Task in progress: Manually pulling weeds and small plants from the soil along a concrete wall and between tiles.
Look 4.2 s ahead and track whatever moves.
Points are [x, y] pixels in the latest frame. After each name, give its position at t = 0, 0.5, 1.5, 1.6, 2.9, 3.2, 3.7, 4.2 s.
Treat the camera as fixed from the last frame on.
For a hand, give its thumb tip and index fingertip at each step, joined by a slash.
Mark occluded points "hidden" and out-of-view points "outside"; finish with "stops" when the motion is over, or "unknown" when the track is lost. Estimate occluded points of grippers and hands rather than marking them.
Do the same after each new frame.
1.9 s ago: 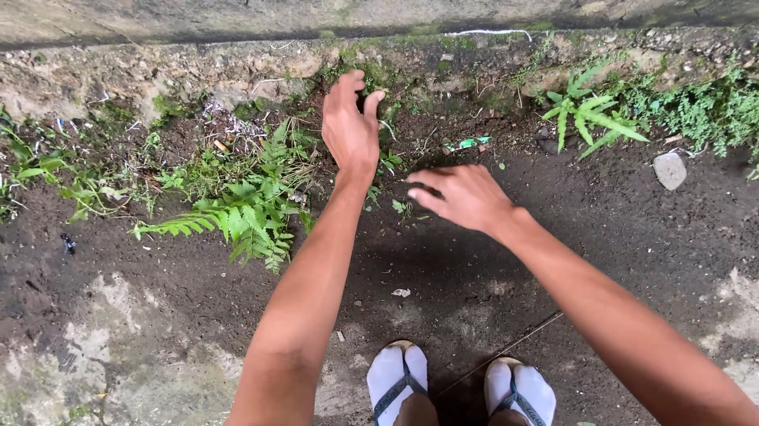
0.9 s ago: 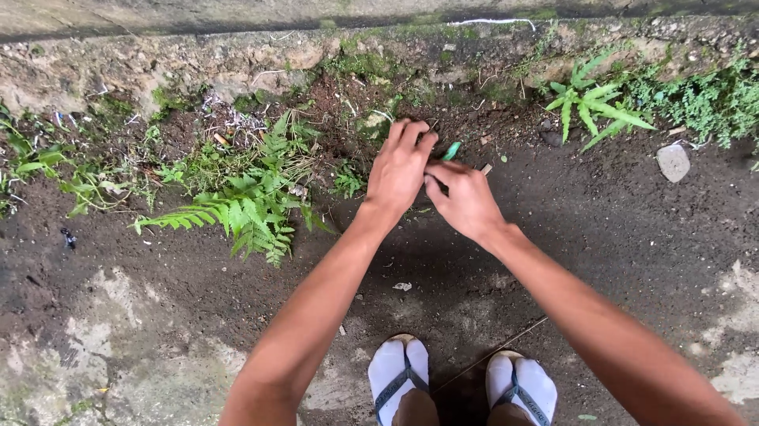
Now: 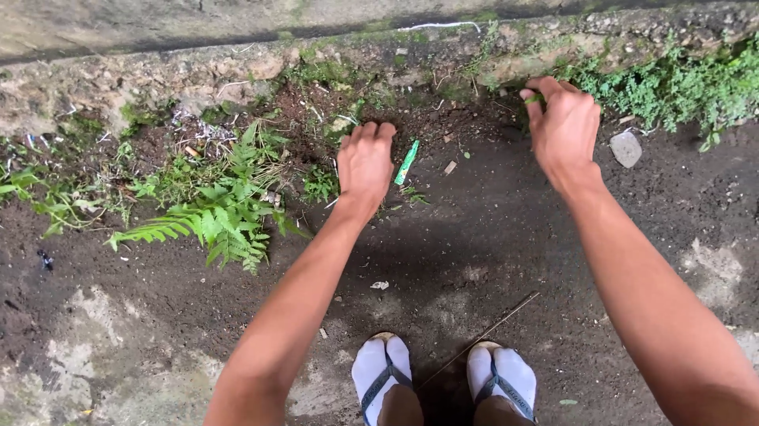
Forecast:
small fern with long pointed leaves: [537, 99] [555, 121] [530, 110] [542, 118] [482, 217] stops
left hand: [366, 154]/[386, 138] [419, 200]/[427, 191] [467, 138]/[470, 145] [485, 119]/[483, 129] [489, 115]/[482, 118] [492, 117]/[489, 118] [533, 185]/[543, 192] [493, 81]/[481, 44]
right hand: [531, 98]/[528, 93] [506, 143]/[506, 136] [537, 113]/[530, 92] [541, 117]/[532, 96] [689, 167]/[650, 162] [646, 152]/[613, 149] [567, 94]/[562, 49] [526, 92]/[522, 86]

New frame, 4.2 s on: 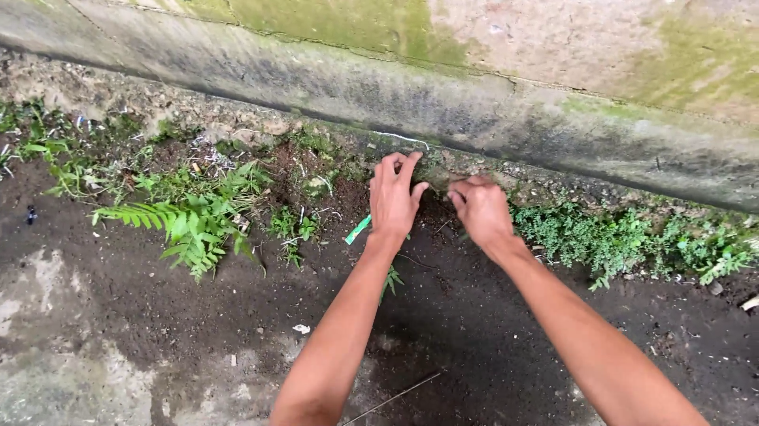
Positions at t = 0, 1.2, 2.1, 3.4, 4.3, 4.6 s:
left hand: [424, 183]/[418, 156] [406, 179]/[396, 184] [420, 207]/[422, 203] [468, 266]/[465, 275] [489, 242]/[487, 249] [484, 268]/[485, 271]
right hand: [453, 200]/[451, 195] [488, 221]/[495, 208] [472, 201]/[468, 195] [499, 242]/[517, 222] [504, 231]/[497, 238] [489, 231]/[488, 231]

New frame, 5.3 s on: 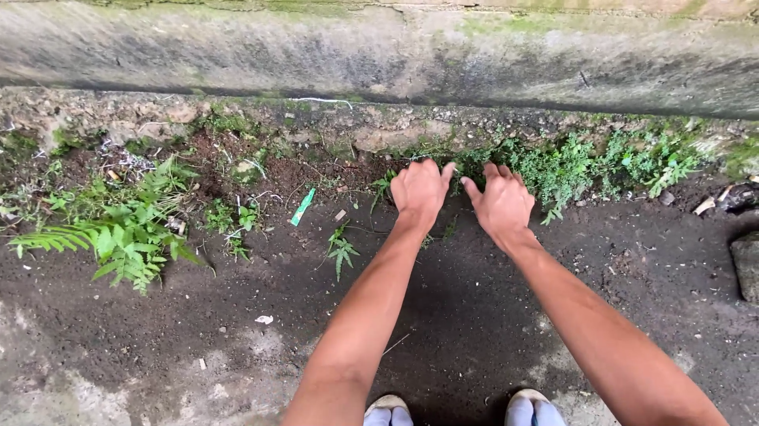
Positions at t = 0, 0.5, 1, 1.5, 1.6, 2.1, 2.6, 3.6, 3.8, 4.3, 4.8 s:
small fern with long pointed leaves: [342, 251] [342, 251] [342, 251] [342, 251] [342, 251] [342, 251] [342, 251] [342, 251] [315, 244] [284, 253] [284, 253]
left hand: [454, 170]/[433, 181] [431, 220]/[420, 229] [423, 152]/[428, 149] [412, 180]/[417, 176] [409, 180]/[412, 174] [406, 163]/[411, 160] [427, 164]/[420, 170] [442, 261]/[446, 248] [369, 248]/[373, 243] [419, 236]/[423, 216] [439, 192]/[438, 187]
right hand: [464, 183]/[482, 174] [447, 162]/[464, 164] [458, 181]/[454, 184] [434, 170]/[442, 170] [434, 155]/[437, 161] [427, 145]/[428, 151] [416, 196]/[412, 193] [479, 159]/[497, 157] [485, 158]/[496, 157] [481, 168]/[492, 161] [503, 188]/[503, 170]

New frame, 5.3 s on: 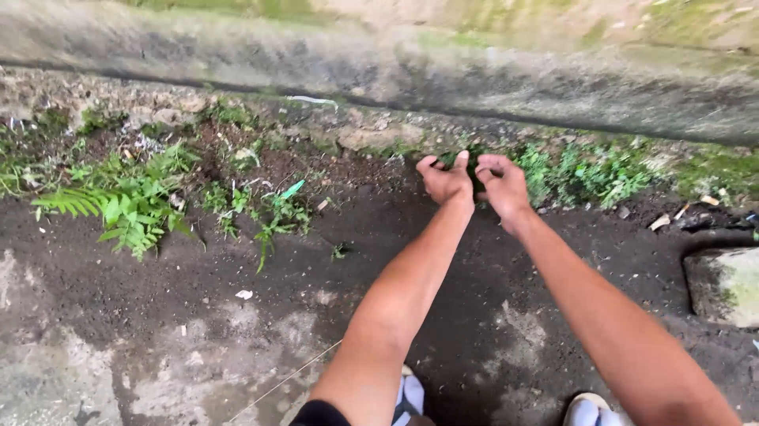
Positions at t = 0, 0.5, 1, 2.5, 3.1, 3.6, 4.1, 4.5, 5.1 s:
bushy clump of tiny-leaved weeds: [504, 172] [502, 173] [491, 175] [500, 195] [496, 203] [495, 208] [383, 206] stops
left hand: [468, 156]/[440, 158] [462, 168]/[459, 164] [484, 194]/[482, 188] [487, 215]/[498, 203] [485, 175]/[478, 174] [488, 212]/[490, 214] [505, 183]/[493, 169] [489, 190]/[488, 188] [496, 193]/[489, 180]
right hand: [479, 170]/[479, 161] [505, 182]/[496, 178] [500, 183]/[495, 180] [519, 163]/[531, 179] [493, 199]/[498, 192] [494, 202]/[501, 196] [490, 231]/[496, 221] [542, 204]/[534, 201] [521, 211]/[510, 203]

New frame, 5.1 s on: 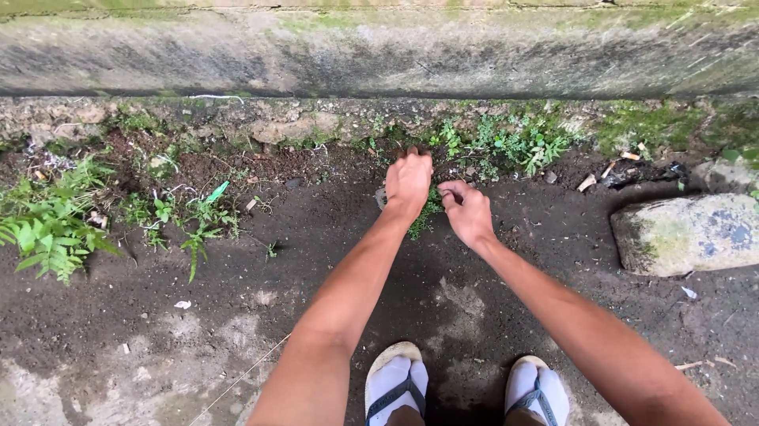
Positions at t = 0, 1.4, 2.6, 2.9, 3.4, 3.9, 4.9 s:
left hand: [430, 177]/[421, 165] [373, 169]/[381, 156] [372, 159]/[376, 157] [384, 167]/[376, 164] [373, 155]/[372, 151] [390, 173]/[391, 159] [395, 192]/[400, 187]
right hand: [445, 197]/[436, 189] [454, 142]/[455, 143] [424, 186]/[419, 183] [418, 185]/[414, 179] [434, 188]/[425, 186] [437, 185]/[427, 181] [489, 134]/[489, 145]

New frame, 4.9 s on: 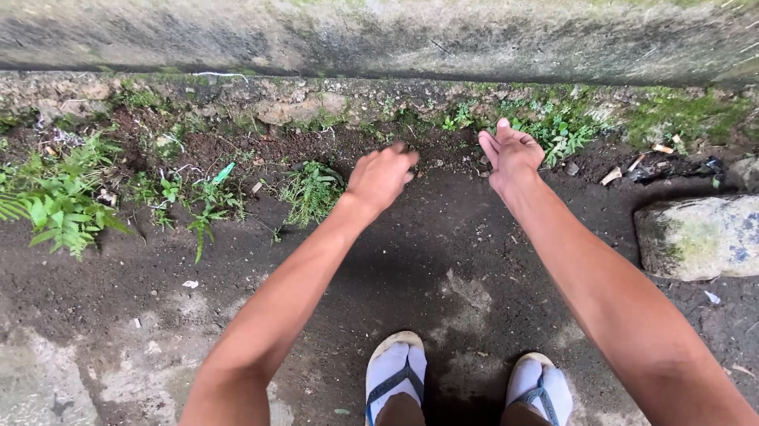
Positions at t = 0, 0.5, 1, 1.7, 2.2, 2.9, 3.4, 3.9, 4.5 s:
leafy green weed tuft: [524, 123] [528, 128] [526, 122] [528, 131] [505, 142] [504, 142] [512, 141] [528, 143] [503, 158]
left hand: [404, 181]/[409, 176] [453, 132]/[460, 132] [446, 192]/[461, 184] [507, 113]/[509, 107] [488, 160]/[490, 157] [489, 142]/[489, 142] [499, 140]/[500, 137] [509, 161]/[509, 139] [479, 169]/[488, 166]
right hand: [508, 123]/[507, 135] [484, 163]/[487, 165] [505, 112]/[499, 130] [525, 138]/[531, 134] [522, 108]/[521, 123] [534, 92]/[529, 112] [530, 117]/[531, 128] [546, 115]/[561, 104] [519, 145]/[519, 148]

